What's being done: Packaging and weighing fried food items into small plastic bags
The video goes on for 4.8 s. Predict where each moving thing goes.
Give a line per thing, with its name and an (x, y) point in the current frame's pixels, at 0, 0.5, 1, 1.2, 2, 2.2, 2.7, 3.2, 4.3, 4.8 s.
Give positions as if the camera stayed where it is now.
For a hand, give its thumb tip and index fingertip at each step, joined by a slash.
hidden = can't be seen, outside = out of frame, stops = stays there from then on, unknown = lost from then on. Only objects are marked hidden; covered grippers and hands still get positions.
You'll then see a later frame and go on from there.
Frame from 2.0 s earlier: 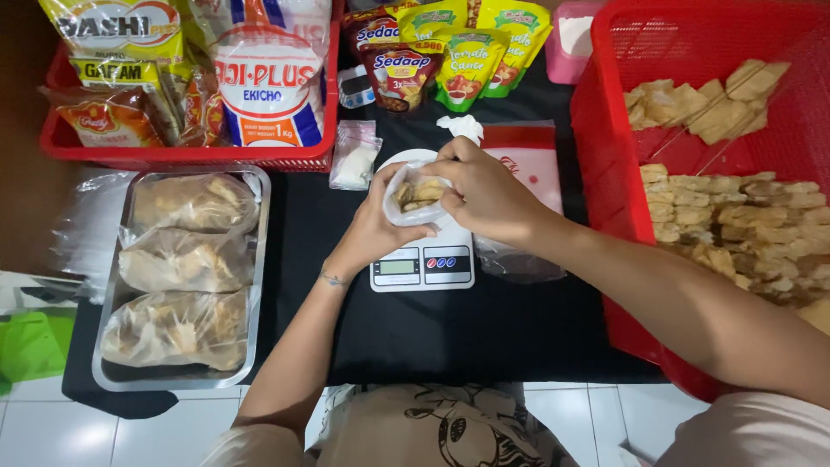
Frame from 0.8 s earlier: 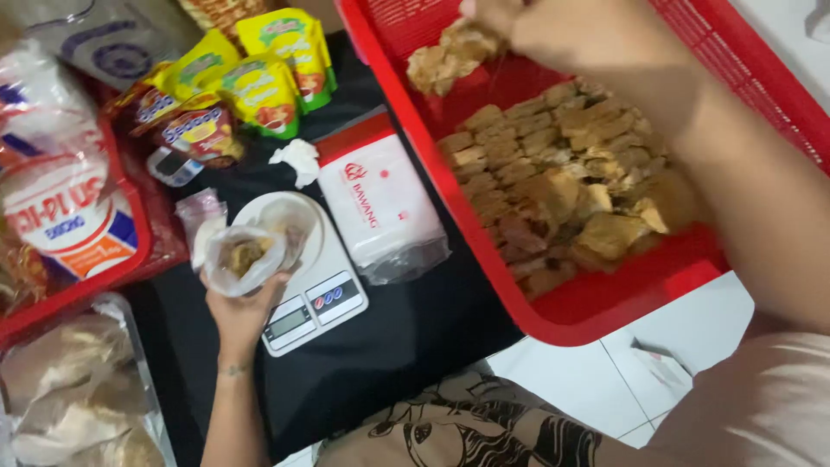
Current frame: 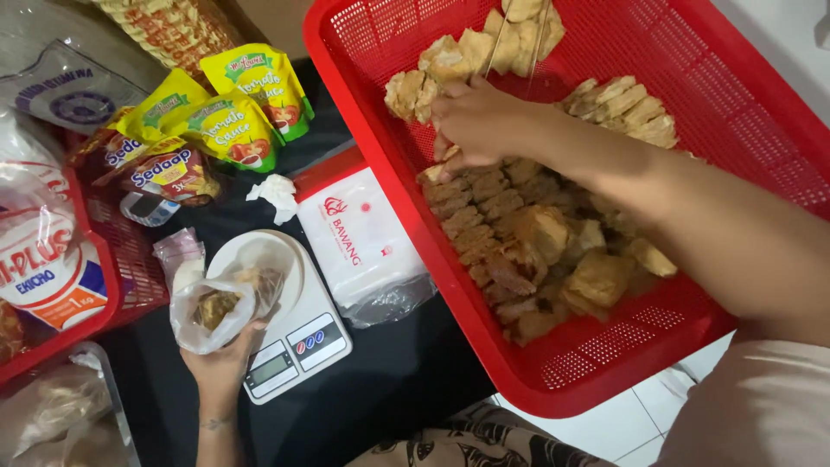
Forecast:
square golden fried tofu piece: (436, 171) (427, 161) (427, 152) (427, 131) (345, 115) (294, 149) (214, 205) (192, 253) (138, 336) (178, 323)
right hand: (450, 183)/(450, 164) (449, 163)/(464, 158) (424, 161)/(457, 153) (433, 131)/(441, 114) (368, 118)/(370, 105) (316, 149)/(322, 142) (238, 217)/(239, 190) (201, 265)/(199, 205) (158, 333)/(129, 314) (202, 319)/(181, 309)

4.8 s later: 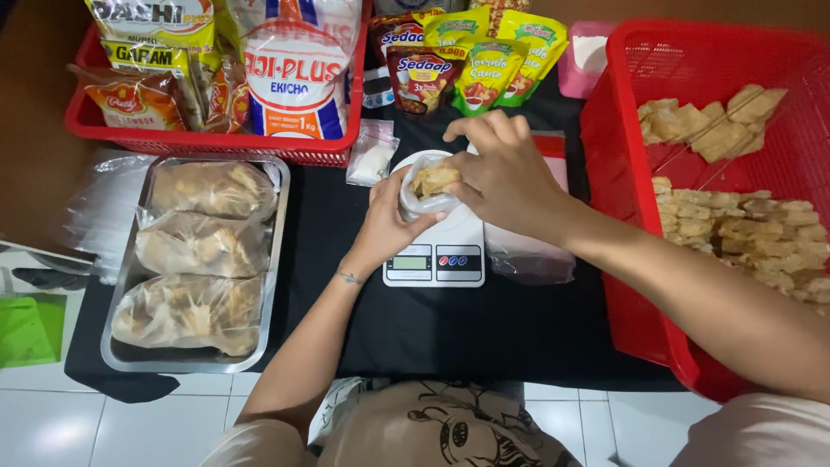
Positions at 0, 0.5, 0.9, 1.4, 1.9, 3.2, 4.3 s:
left hand: (444, 220)/(416, 167) (447, 221)/(426, 168) (448, 215)/(427, 164) (451, 215)/(434, 167) (443, 209)/(430, 170) (451, 202)/(429, 162) (447, 205)/(427, 162)
right hand: (455, 185)/(453, 168) (451, 183)/(452, 166) (449, 183)/(445, 167) (455, 180)/(450, 171) (465, 178)/(457, 176) (460, 167)/(446, 150) (668, 178)/(676, 162)

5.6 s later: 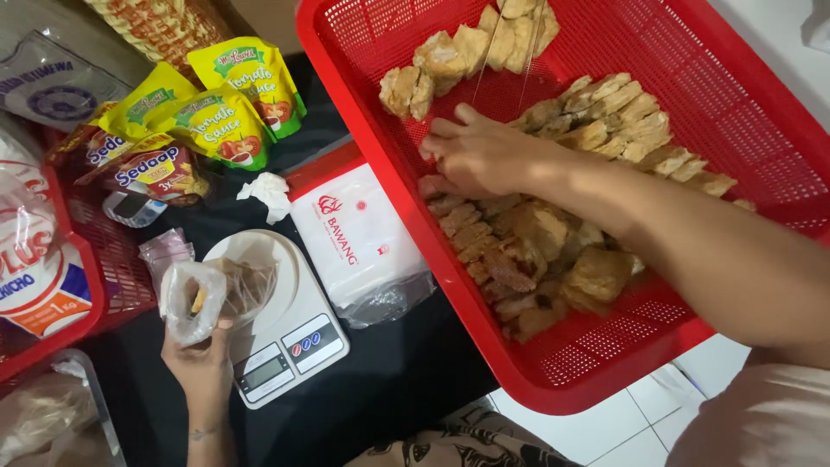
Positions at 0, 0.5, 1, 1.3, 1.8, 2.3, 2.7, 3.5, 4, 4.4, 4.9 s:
small clear plastic bag of fried tofu: (211, 297) (213, 296) (215, 295) (216, 295) (216, 296) (208, 300) (207, 299) (205, 303) (200, 316) (198, 312) (186, 319)
square golden fried tofu piece: hidden hidden (452, 151) (466, 161) (459, 166) (406, 111) (241, 206) (65, 306) (119, 349) (89, 377) (73, 395)
left hand: (228, 314)/(193, 286) (230, 312)/(196, 286) (234, 314)/(195, 285) (234, 311)/(195, 283) (233, 311)/(196, 283) (227, 320)/(183, 283) (235, 323)/(189, 281) (236, 324)/(188, 280) (231, 329)/(178, 289) (229, 327)/(181, 294) (230, 333)/(161, 285)
right hand: (456, 166)/(482, 175) (454, 167)/(465, 177) (451, 142)/(467, 138) (466, 180)/(481, 159) (484, 180)/(485, 157) (441, 99)/(448, 79) (307, 174)/(293, 139) (139, 264)/(111, 229) (165, 316)/(145, 302) (127, 336)/(124, 334) (109, 354)/(111, 350)

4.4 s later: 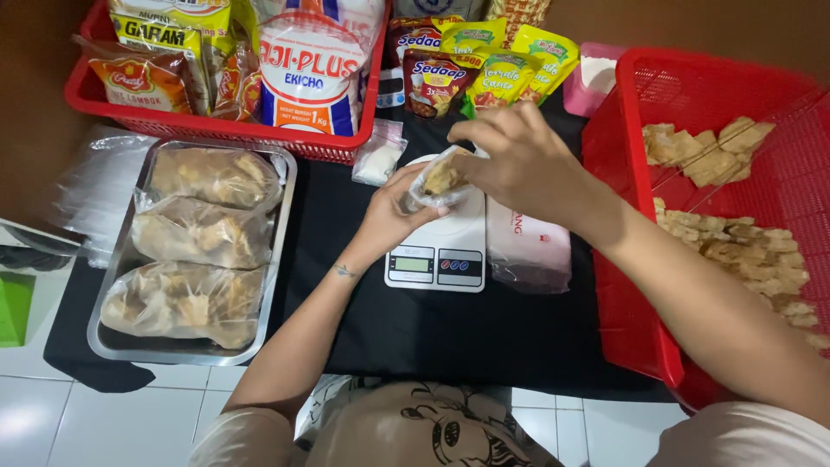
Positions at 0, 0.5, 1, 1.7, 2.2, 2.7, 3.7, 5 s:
small clear plastic bag of fried tofu: (438, 188) (429, 187) (436, 189) (431, 182) (435, 183) (441, 178) (459, 178) (465, 182)
square golden fried tofu piece: (444, 174) (433, 178) (436, 178) (430, 174) (435, 178) (441, 173) (461, 176) (467, 186)
left hand: (449, 213)/(439, 169) (452, 217)/(434, 153) (413, 180)/(413, 185) (410, 161)/(410, 169) (417, 163)/(412, 165) (418, 165)/(417, 147) (454, 188)/(445, 173) (452, 161)/(447, 158)
right hand: (460, 167)/(460, 165) (448, 170)/(447, 169) (451, 174)/(455, 173) (435, 183)/(440, 178) (442, 190)/(437, 162) (472, 176)/(463, 148) (482, 143)/(473, 129) (463, 158)/(460, 125)

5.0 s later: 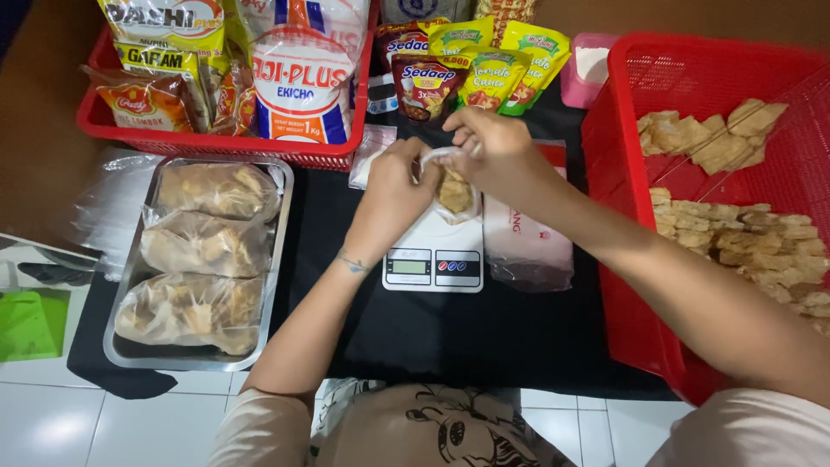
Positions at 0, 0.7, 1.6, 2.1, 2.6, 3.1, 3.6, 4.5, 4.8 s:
small clear plastic bag of fried tofu: (453, 185) (444, 180) (444, 180) (435, 178) (432, 176) (431, 178) (430, 178) (442, 174) (443, 170)
rough golden fried tofu piece: hidden hidden (645, 198) (645, 198) hidden hidden hidden (673, 177) (717, 158)
left hand: (436, 165)/(432, 163) (429, 173)/(422, 152) (426, 158)/(432, 152) (415, 158)/(417, 155) (413, 151)/(412, 151) (411, 153)/(412, 153) (410, 155)/(411, 154) (424, 145)/(423, 146) (426, 145)/(427, 148)

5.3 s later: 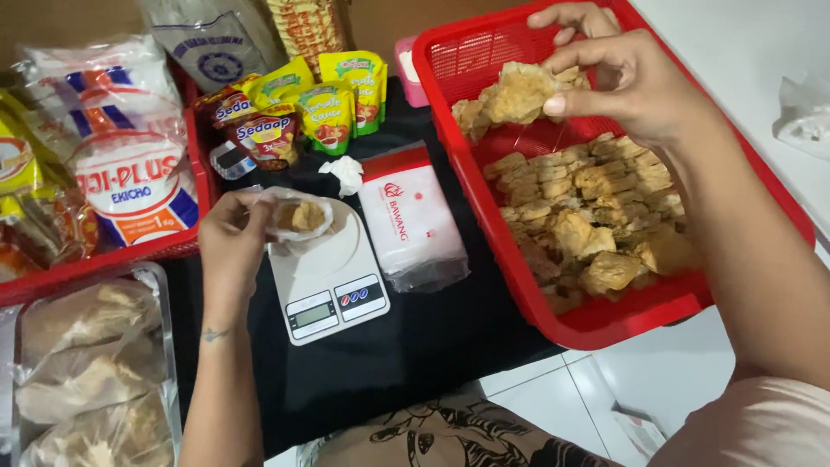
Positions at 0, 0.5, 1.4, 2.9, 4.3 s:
rough golden fried tofu piece: (521, 95) (451, 115) (345, 156) (298, 210) (297, 197)
left hand: (267, 197)/(270, 202) (272, 199)/(276, 203) (276, 202)/(280, 197) (265, 201)/(270, 196) (256, 211)/(252, 204)
right hand: (549, 108)/(542, 74) (473, 136)/(467, 88) (348, 177)/(354, 153) (285, 203)/(294, 199) (323, 191)/(321, 165)

